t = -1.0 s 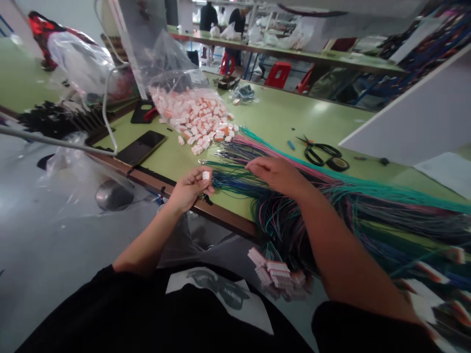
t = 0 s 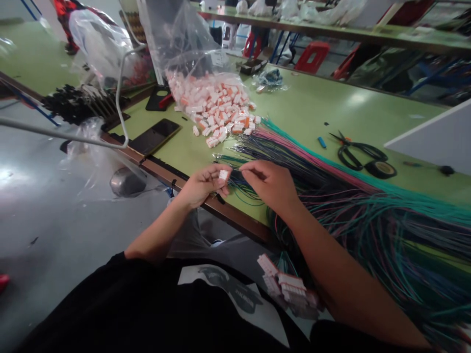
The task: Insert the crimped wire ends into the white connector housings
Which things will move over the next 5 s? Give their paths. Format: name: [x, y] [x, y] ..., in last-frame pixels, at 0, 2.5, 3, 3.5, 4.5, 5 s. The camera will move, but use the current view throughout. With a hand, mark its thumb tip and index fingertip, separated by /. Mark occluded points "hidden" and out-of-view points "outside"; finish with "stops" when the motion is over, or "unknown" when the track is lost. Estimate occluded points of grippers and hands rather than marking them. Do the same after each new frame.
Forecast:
pink crimped wire: hidden hidden [316, 136] [317, 131] [236, 176] [236, 178]

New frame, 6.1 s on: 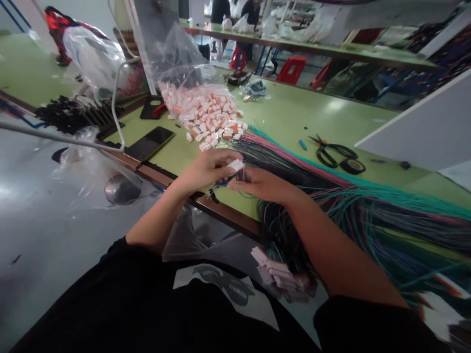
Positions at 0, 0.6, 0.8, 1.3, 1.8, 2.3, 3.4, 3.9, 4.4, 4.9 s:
white and orange connector housing: [236, 166] [276, 138] [300, 148] [308, 149] [293, 143] [288, 141] [288, 137] [303, 140] [303, 148] [293, 145]
black tape roll: [352, 166] [352, 166] [352, 166] [352, 166] [356, 170] hidden [277, 142] [270, 148] hidden hidden
pink crimped wire: [242, 175] [273, 151] [286, 160] [291, 161] [279, 156] [279, 153] [279, 152] [289, 153] hidden hidden
left hand: [235, 170]/[241, 161] [274, 161]/[263, 174] [278, 167]/[271, 176] [277, 170]/[277, 172] [274, 164]/[271, 161] [271, 163]/[271, 162] [276, 156]/[270, 160] [284, 165]/[277, 161] [285, 167]/[285, 158] [279, 164]/[280, 164]
right hand: [234, 181]/[230, 182] [260, 176]/[253, 177] [294, 157]/[290, 146] [293, 147]/[294, 154] [343, 160]/[354, 167] [286, 165]/[280, 168] [281, 151]/[276, 161] [289, 161]/[282, 152] [284, 154]/[290, 158] [280, 164]/[280, 171]

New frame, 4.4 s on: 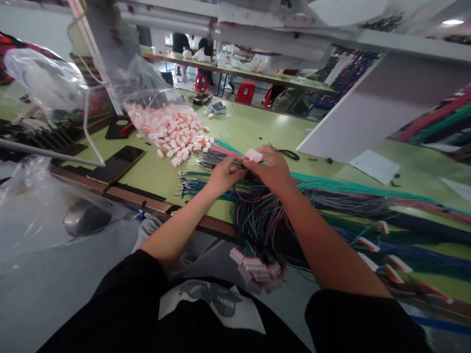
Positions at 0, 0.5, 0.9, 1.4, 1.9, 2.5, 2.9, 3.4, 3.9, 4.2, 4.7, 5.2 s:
white and orange connector housing: [254, 155] [247, 153] [239, 148] [262, 161] [288, 264] [255, 264] stops
white and orange connector housing: hidden hidden hidden hidden hidden hidden hidden hidden [177, 158] [183, 166] [200, 190] [205, 192]
black tape roll: hidden hidden hidden [325, 134] [278, 158] [283, 166] stops
green crimped wire: hidden hidden hidden hidden hidden hidden hidden hidden [218, 189] [205, 190] [212, 193] [212, 192]
left hand: [245, 171]/[243, 164] [240, 169]/[241, 169] [238, 163]/[232, 170] [250, 179]/[254, 177] [262, 244]/[268, 245] [194, 173]/[197, 173] [197, 184]/[203, 183] [187, 182]/[193, 180] [176, 162]/[177, 160] [185, 166]/[185, 167] [202, 189]/[206, 191] [211, 193]/[204, 192]
right hand: [241, 161]/[247, 164] [241, 169]/[242, 175] [240, 169]/[240, 175] [320, 127]/[304, 131] [270, 163]/[274, 156] [224, 200]/[221, 198] [223, 203]/[220, 202] [212, 201]/[213, 204] [220, 191]/[221, 191] [207, 193]/[206, 194] [215, 193]/[216, 198] [213, 187]/[215, 189]

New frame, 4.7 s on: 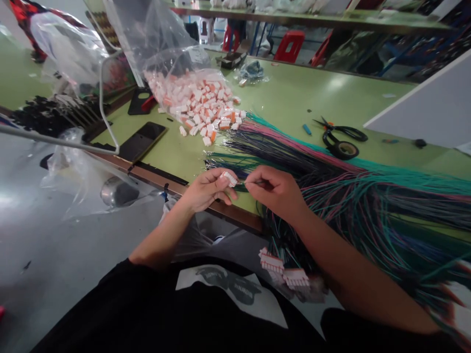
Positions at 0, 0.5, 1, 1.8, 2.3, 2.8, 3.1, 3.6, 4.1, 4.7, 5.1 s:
white and orange connector housing: [229, 178] [235, 181] [229, 174] [230, 175] [232, 180] [227, 190] [223, 196] [228, 199] [223, 178] stops
green crimped wire: [244, 183] [244, 182] [242, 181] [238, 183] [238, 186] [244, 201] [241, 203] hidden hidden hidden hidden
blue crimped wire: hidden hidden hidden hidden hidden [257, 177] [254, 179] [233, 177] [237, 180] [235, 183] [234, 185]
left hand: [232, 179]/[235, 181] [242, 183]/[233, 181] [230, 173]/[233, 166] [235, 176]/[232, 173] [241, 181]/[235, 177] [232, 195]/[231, 186] [227, 203]/[227, 194] [231, 206]/[234, 198] [228, 182]/[226, 172] stops
right hand: [248, 184]/[248, 190] [245, 177]/[248, 179] [247, 183]/[247, 190] [244, 184]/[243, 193] [239, 190]/[241, 197] [262, 174]/[260, 176] [259, 178]/[257, 180] [236, 178]/[230, 179] [243, 179]/[237, 185] [242, 182]/[239, 190] [241, 184]/[240, 193]

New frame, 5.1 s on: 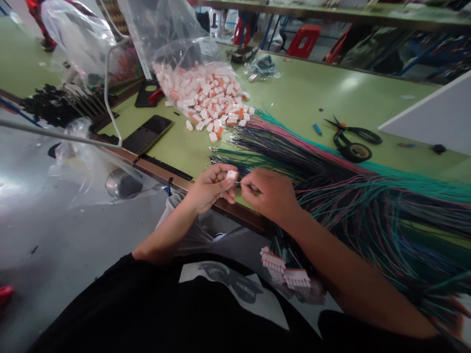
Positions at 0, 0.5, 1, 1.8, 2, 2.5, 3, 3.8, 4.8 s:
white and orange connector housing: [232, 176] [235, 183] [235, 186] [230, 184] [231, 186] [228, 177] stops
blue crimped wire: [240, 182] [240, 189] [242, 190] [257, 179] [252, 182] hidden hidden hidden hidden
dark crimped wire: hidden hidden hidden [276, 154] [263, 158] [241, 177] [243, 183] [239, 185] hidden
left hand: [238, 179]/[235, 171] [242, 186]/[237, 181] [239, 190]/[236, 183] [229, 190]/[234, 182] [232, 190]/[236, 181] [231, 183]/[231, 172] [231, 182]/[229, 171] [235, 185]/[230, 173] [228, 187]/[231, 177]
right hand: [247, 182]/[246, 191] [241, 189]/[242, 195] [245, 188]/[242, 195] [276, 159]/[272, 153] [267, 163]/[261, 164] [244, 177]/[241, 181] [251, 184]/[250, 190] [247, 185]/[247, 193] [255, 150]/[251, 151]

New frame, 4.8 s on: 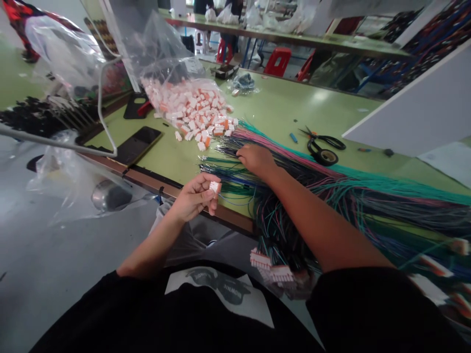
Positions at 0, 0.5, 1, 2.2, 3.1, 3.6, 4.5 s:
gray crimped wire: [236, 153] [237, 154] [240, 148] [269, 164] [227, 181] [225, 186] [226, 187]
left hand: [216, 192]/[218, 183] [216, 190]/[217, 180] [216, 187]/[216, 177] [219, 190]/[218, 179] [218, 187]/[217, 176] [219, 187]/[218, 176] [225, 187]/[219, 178]
right hand: [240, 157]/[237, 158] [242, 156]/[239, 159] [242, 151]/[242, 151] [272, 171]/[267, 171] [231, 184]/[228, 185] [232, 185]/[232, 194] [232, 188]/[233, 194]

